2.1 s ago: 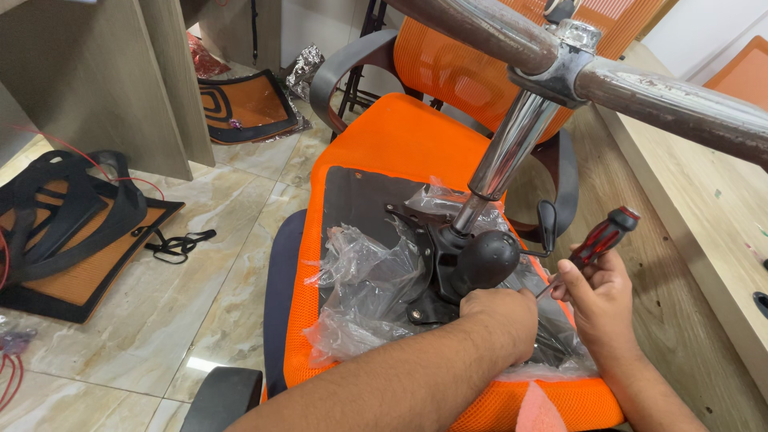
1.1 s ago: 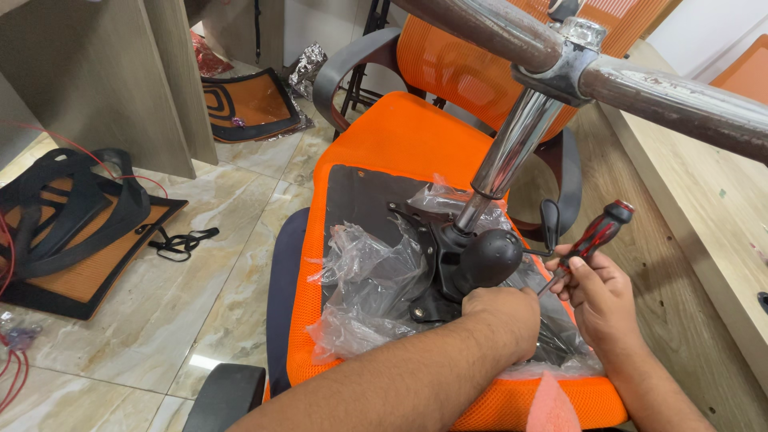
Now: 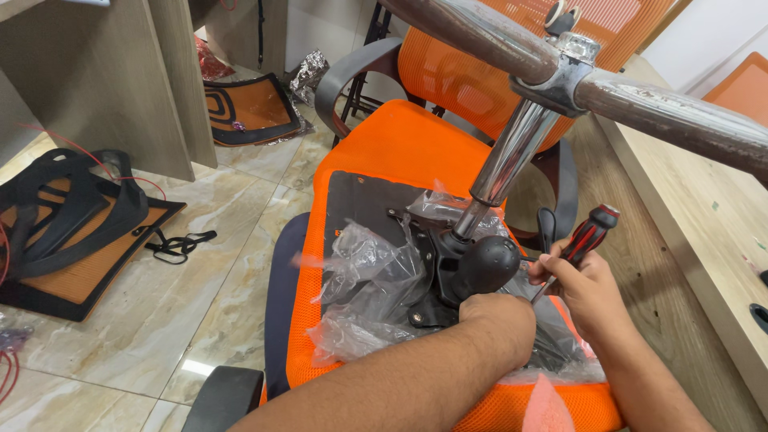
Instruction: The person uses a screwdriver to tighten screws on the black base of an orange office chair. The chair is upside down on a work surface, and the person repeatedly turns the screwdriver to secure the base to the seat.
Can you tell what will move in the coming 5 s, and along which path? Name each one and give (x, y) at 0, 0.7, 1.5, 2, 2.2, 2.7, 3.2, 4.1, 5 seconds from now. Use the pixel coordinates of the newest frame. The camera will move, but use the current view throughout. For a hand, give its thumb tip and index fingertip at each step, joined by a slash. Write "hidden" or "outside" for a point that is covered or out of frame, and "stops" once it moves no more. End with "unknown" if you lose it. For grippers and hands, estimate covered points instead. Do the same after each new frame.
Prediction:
red and black screwdriver: (580, 245) (603, 256) (603, 263) (600, 257) (603, 260) (594, 264) (602, 274) (595, 265) (590, 262)
left hand: (507, 356)/(509, 323) (528, 340)/(528, 304) (544, 339)/(531, 303) (541, 343)/(531, 304) (554, 338)/(553, 291) (536, 256)/(537, 281) (554, 276)/(544, 293) (503, 237)/(495, 245) (518, 267)/(501, 244)
right hand: (549, 257)/(550, 257) (570, 261)/(565, 261) (574, 290)/(559, 268) (574, 272)/(563, 263) (581, 278)/(568, 261) (577, 280)/(571, 265) (572, 280)/(569, 277) (569, 277)/(568, 271) (573, 275)/(554, 259)

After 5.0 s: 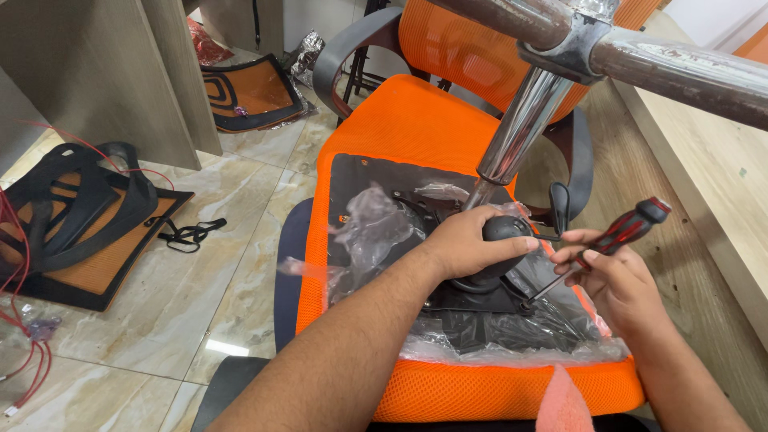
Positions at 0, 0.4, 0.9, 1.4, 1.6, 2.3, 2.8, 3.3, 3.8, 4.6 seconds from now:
red and black screwdriver: (610, 240) (598, 234) (601, 238) (593, 239) (609, 240) (612, 241) (604, 235) (612, 240) (612, 244) (598, 234)
right hand: (591, 254)/(571, 238) (570, 240)/(566, 243) (566, 247)/(573, 249) (568, 258)/(562, 249) (572, 250)/(572, 250) (569, 249)/(580, 255) (586, 248)/(571, 237) (591, 254)/(576, 233) (595, 252)/(578, 240) (582, 252)/(571, 241)

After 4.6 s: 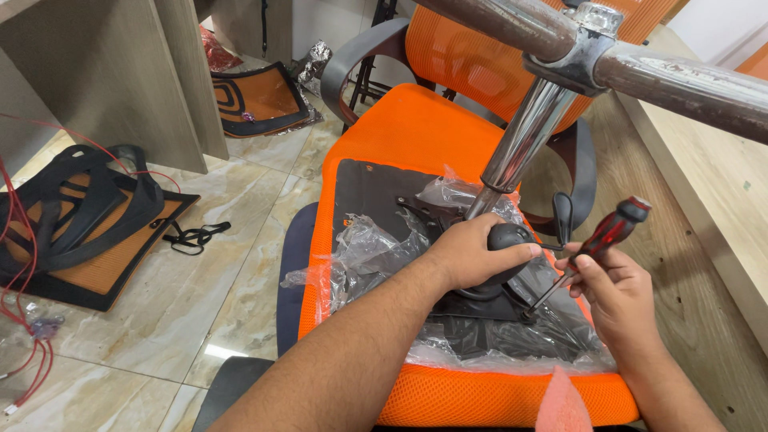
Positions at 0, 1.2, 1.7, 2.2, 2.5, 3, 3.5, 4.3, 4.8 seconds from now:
red and black screwdriver: (599, 241) (607, 248) (620, 257) (596, 245) (609, 251) (616, 254) (614, 250) (602, 241) (613, 250)
right hand: (583, 259)/(572, 249) (596, 252)/(578, 252) (581, 255)/(582, 263) (577, 263)/(570, 254) (572, 259)/(580, 262) (588, 265)/(571, 244) (605, 255)/(582, 246) (595, 260)/(581, 243) (624, 252)/(589, 226)

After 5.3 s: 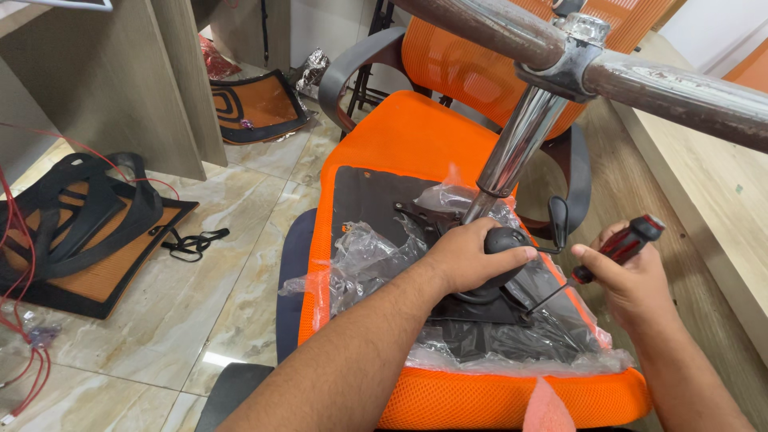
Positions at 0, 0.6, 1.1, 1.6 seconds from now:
right hand: (581, 251)/(604, 248) (621, 233)/(635, 241) (627, 257)/(620, 223) (627, 243)/(622, 214)

